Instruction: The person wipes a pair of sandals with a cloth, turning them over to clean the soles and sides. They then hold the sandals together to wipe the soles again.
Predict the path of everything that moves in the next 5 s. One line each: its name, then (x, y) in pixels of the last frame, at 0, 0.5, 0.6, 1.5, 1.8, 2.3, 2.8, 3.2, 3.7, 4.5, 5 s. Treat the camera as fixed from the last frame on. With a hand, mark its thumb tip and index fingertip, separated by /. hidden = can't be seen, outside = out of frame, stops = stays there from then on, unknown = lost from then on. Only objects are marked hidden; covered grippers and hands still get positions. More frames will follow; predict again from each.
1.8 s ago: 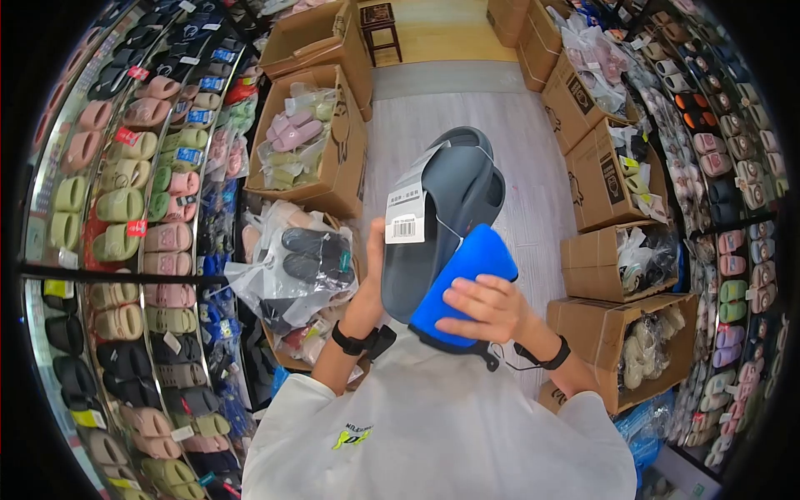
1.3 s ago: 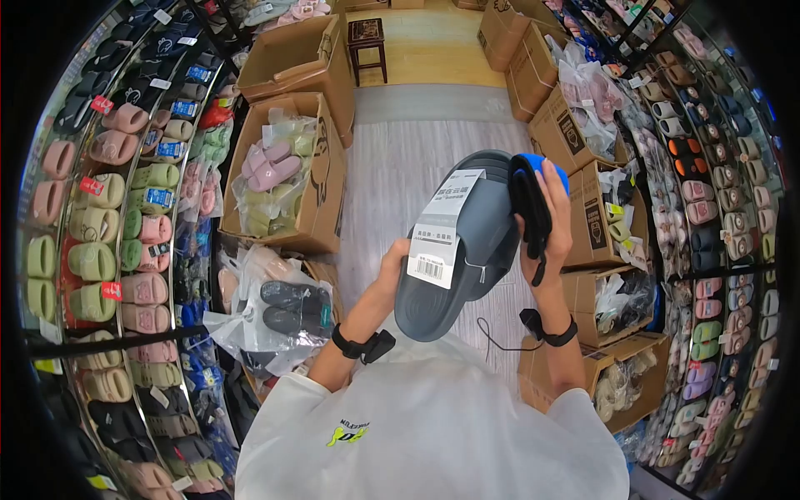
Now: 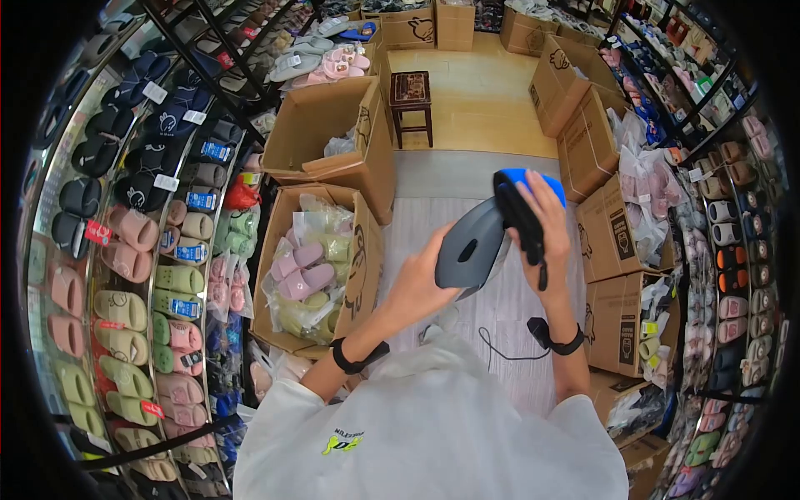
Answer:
pair of gray slide sandals: (474, 247) (475, 174) (484, 167) (562, 84) (585, 97) (625, 97) (660, 106) (678, 123) (702, 149) (715, 200) (730, 243)
blue and black cleaning cloth mitt: (525, 207) (523, 137) (524, 125) (584, 76) (624, 87) (623, 113) (658, 115) (673, 134) (686, 166) (696, 180) (715, 233)
left hand: (467, 280)/(455, 221) (468, 206)/(460, 161) (472, 193)/(465, 150) (539, 69)/(550, 79) (566, 79)/(579, 93) (608, 81)/(619, 89) (653, 86)/(663, 111) (676, 112)/(680, 129) (705, 141)/(703, 156) (720, 194)/(716, 208) (731, 231)/(726, 247)
right hand: (506, 225)/(521, 185) (517, 150)/(513, 120) (518, 138)/(523, 111) (567, 80)/(584, 69) (615, 86)/(632, 80) (607, 111)/(613, 100) (648, 113)/(653, 104) (663, 127)/(675, 128) (685, 162)/(688, 171) (689, 172)/(695, 171) (709, 225)/(720, 232)

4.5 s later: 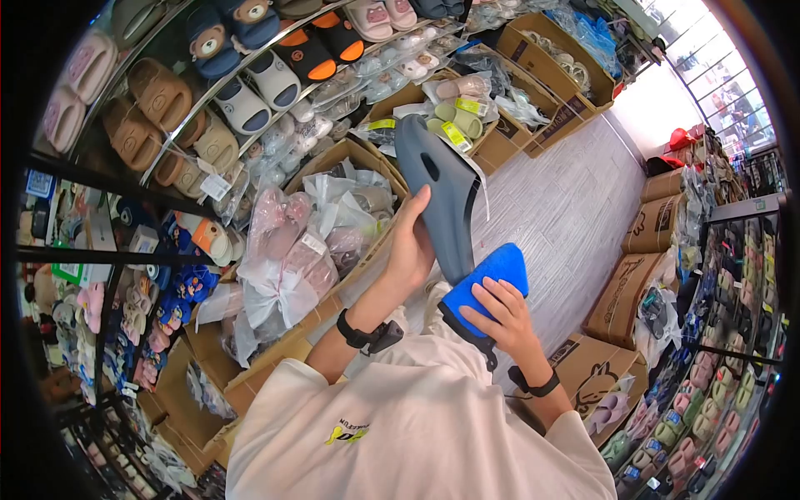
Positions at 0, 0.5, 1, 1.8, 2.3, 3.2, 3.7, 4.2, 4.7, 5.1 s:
pair of gray slide sandals: (441, 197) (554, 150) (604, 143) (687, 171) (676, 138) (696, 120) (705, 145) (713, 149) (698, 129) (697, 159)
blue and black cleaning cloth mitt: (485, 294) (581, 218) (634, 217) (706, 185) (687, 178) (706, 146) (709, 180) (722, 183) (702, 157) (712, 183)
left hand: (418, 187)/(437, 182) (543, 153)/(548, 151) (602, 146)/(597, 146) (683, 174)/(679, 157) (674, 142)/(665, 122) (696, 130)/(683, 100) (702, 144)/(699, 124) (708, 143)/(710, 135) (693, 112)/(692, 112) (687, 142)/(685, 151)
right hand: (477, 317)/(461, 306) (565, 232)/(573, 203) (621, 234)/(631, 209) (708, 184)/(701, 186) (685, 175)/(681, 176) (707, 147)/(702, 143) (716, 189)/(711, 183) (729, 183)/(719, 179) (706, 155)/(700, 155) (721, 189)/(716, 184)

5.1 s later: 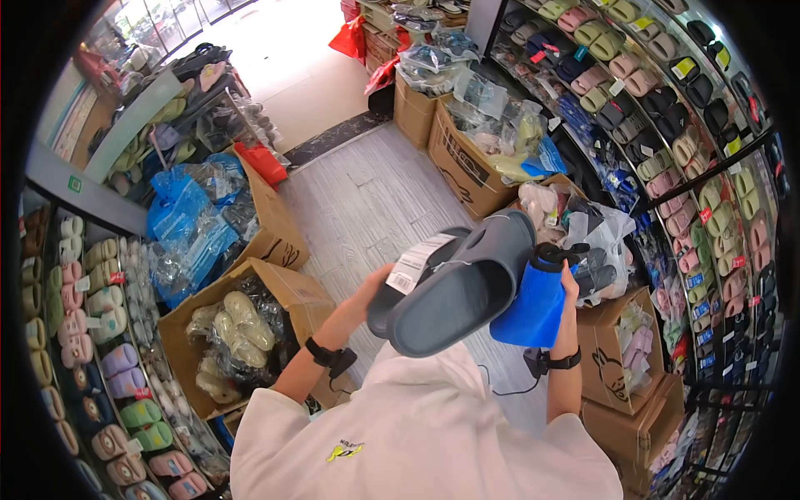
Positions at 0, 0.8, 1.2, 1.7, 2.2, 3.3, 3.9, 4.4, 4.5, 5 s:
pair of gray slide sandals: (452, 282) (572, 178) (613, 209) (662, 266) (682, 300) (661, 409) (624, 468) outside outside outside
blue and black cleaning cloth mitt: (532, 300) (599, 223) (639, 264) (672, 265) (703, 326) (670, 436) outside (623, 495) outside outside
left hand: (397, 264)/(416, 270) (558, 186)/(560, 191) (587, 219)/(592, 207) (629, 263)/(646, 256) (662, 282)/(682, 294) (655, 379)/(664, 400) (629, 434)/(631, 457) (605, 481)/(600, 492) (602, 482)/outside outside
right hand: (561, 264)/(535, 254) (617, 210)/(605, 202) (652, 261)/(647, 258) (656, 261)/(668, 245) (697, 329)/(707, 316) (664, 427)/(678, 425) (617, 498)/outside (624, 486)/(635, 481) outside outside

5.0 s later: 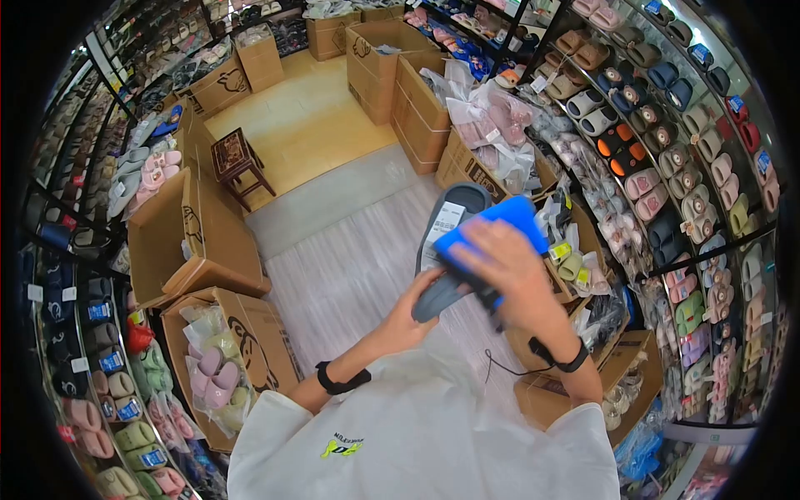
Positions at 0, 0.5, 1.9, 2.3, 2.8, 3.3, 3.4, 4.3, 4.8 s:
pair of gray slide sandals: (450, 250) (455, 206) (500, 98) (537, 82) (568, 110) (573, 101) (573, 102) (580, 118) (589, 124)
blue and black cleaning cloth mitt: (491, 245) (499, 178) (492, 84) (567, 69) (547, 73) (604, 94) (605, 94) (599, 107) (619, 118)
left hand: (437, 312)/(448, 270) (442, 259)/(449, 215) (478, 137)/(478, 112) (515, 90)/(526, 82) (523, 111)/(538, 108) (542, 95)/(558, 95) (545, 97)/(559, 98) (563, 120)/(572, 120) (566, 120)/(581, 121)
right hand: (481, 279)/(461, 247) (498, 200)/(478, 171) (492, 103)/(477, 78) (559, 77)/(559, 60) (537, 77)/(532, 63) (594, 96)/(605, 87) (592, 95)/(601, 85) (586, 113)/(590, 95) (611, 125)/(612, 107)

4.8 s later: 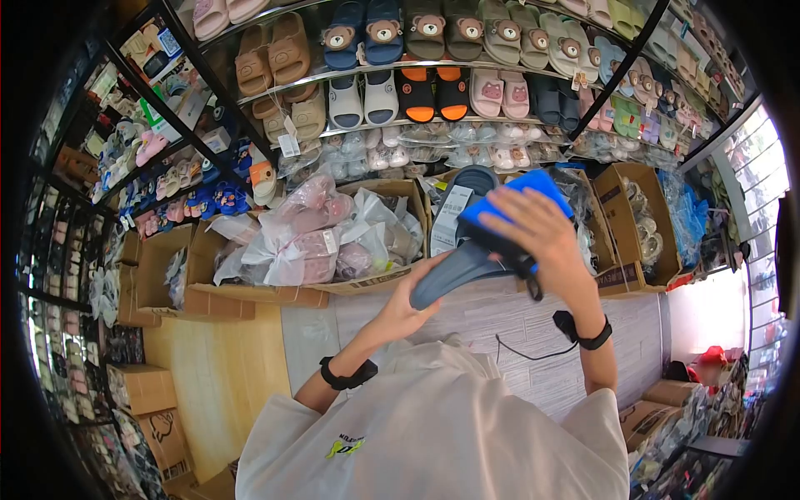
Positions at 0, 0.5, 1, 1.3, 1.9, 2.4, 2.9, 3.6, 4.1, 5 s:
pair of gray slide sandals: (460, 244) (484, 226) (482, 250) (463, 254) (479, 258) (483, 236) (464, 266) (466, 261) (475, 255) (513, 227)
blue and black cleaning cloth mitt: (515, 219) (490, 272) (553, 200) (513, 241) (542, 224) (459, 301) (535, 233) (548, 223) (551, 241) (577, 255)
left hand: (441, 300)/(445, 254) (447, 305)/(452, 258) (448, 312)/(447, 273) (449, 306)/(449, 263) (450, 316)/(448, 271) (453, 329)/(448, 276) (439, 324)/(439, 269) (431, 308)/(445, 278) (442, 298)/(467, 276) (481, 284)/(493, 269)
right hand: (514, 246)/(487, 213) (492, 310)/(457, 285) (541, 210)/(546, 175) (493, 283)/(482, 242) (539, 233)/(543, 198) (456, 338)/(423, 315) (522, 250)/(519, 210) (528, 240)/(542, 199) (532, 269)/(538, 238) (602, 243)/(573, 211)

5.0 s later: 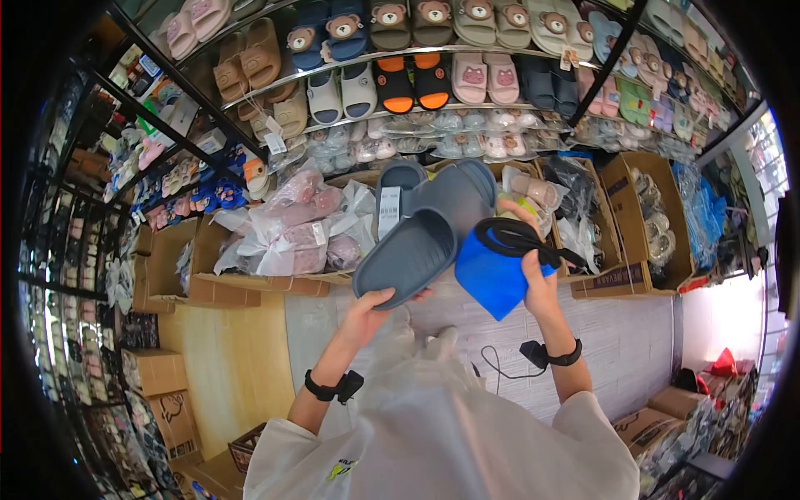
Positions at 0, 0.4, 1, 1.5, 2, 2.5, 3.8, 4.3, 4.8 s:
pair of gray slide sandals: (425, 229) (454, 231) (488, 194) (521, 185) (510, 157) (534, 131) (521, 123) (522, 128) (482, 108)
blue and black cleaning cloth mitt: (502, 264) (527, 250) (557, 211) (609, 145) (560, 187) (580, 91) (569, 87) (570, 84) (535, 173)
left hand: (391, 290)/(417, 273) (415, 276)/(421, 248) (479, 210)/(478, 168) (496, 164)/(496, 165) (491, 160)/(485, 161) (522, 131)/(511, 118) (525, 143)/(512, 101) (505, 123)/(500, 114) (464, 97)/(476, 106)
right hand: (532, 252)/(508, 209) (550, 212)/(530, 210) (570, 173)/(561, 171) (642, 131)/(625, 122) (565, 210)/(550, 201) (574, 107)/(573, 77) (560, 107)/(543, 75) (560, 93)/(563, 68) (537, 196)/(519, 189)

